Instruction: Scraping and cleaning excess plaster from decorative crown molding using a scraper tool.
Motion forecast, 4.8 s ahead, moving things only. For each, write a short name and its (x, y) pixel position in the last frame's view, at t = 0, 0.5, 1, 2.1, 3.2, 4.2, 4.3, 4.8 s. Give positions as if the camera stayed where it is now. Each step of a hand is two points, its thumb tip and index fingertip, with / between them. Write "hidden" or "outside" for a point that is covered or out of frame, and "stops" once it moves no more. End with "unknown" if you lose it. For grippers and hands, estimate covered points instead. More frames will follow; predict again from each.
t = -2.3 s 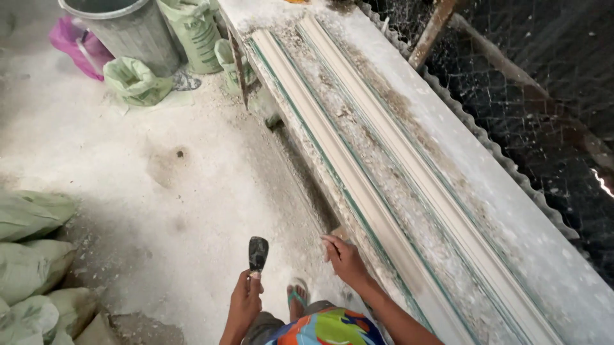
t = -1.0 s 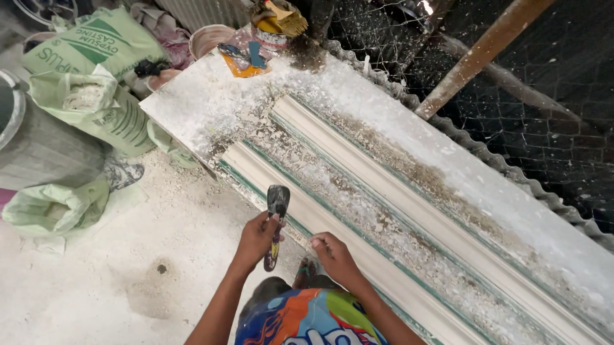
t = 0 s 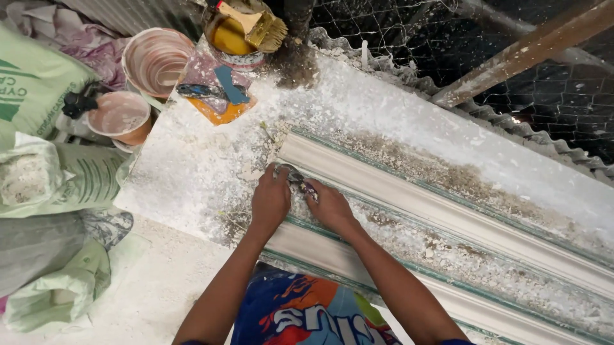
metal scraper with dark handle: (298, 181) (296, 178) (294, 176) (294, 179) (293, 180) (266, 171) (266, 171) (268, 157)
left hand: (284, 185)/(285, 170) (285, 178)/(285, 174) (280, 175)/(280, 174) (280, 175)/(281, 177) (280, 178)/(282, 177) (250, 191)/(249, 176) (247, 180)/(253, 169) (255, 153)/(260, 156)
right hand: (307, 198)/(305, 182) (306, 194)/(305, 180) (302, 189)/(302, 177) (297, 191)/(296, 181) (300, 193)/(300, 184) (356, 229)/(361, 219) (351, 227)/(366, 215) (352, 224)/(371, 213)

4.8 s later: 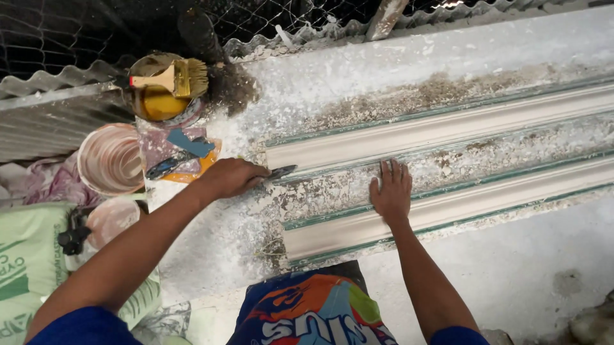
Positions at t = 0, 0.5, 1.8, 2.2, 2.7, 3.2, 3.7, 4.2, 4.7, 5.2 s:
metal scraper with dark handle: (272, 174) (269, 174) (287, 166) (303, 163) (314, 162) (308, 175) (295, 175) (300, 171) (297, 169) (294, 166)
left hand: (259, 179)/(264, 178) (256, 179)/(260, 179) (276, 170)/(279, 169) (295, 166)/(298, 164) (306, 165)/(309, 165) (289, 184)/(299, 177) (282, 174)/(284, 174) (279, 178)/(293, 173) (344, 171)/(340, 169) (281, 171)/(289, 166)

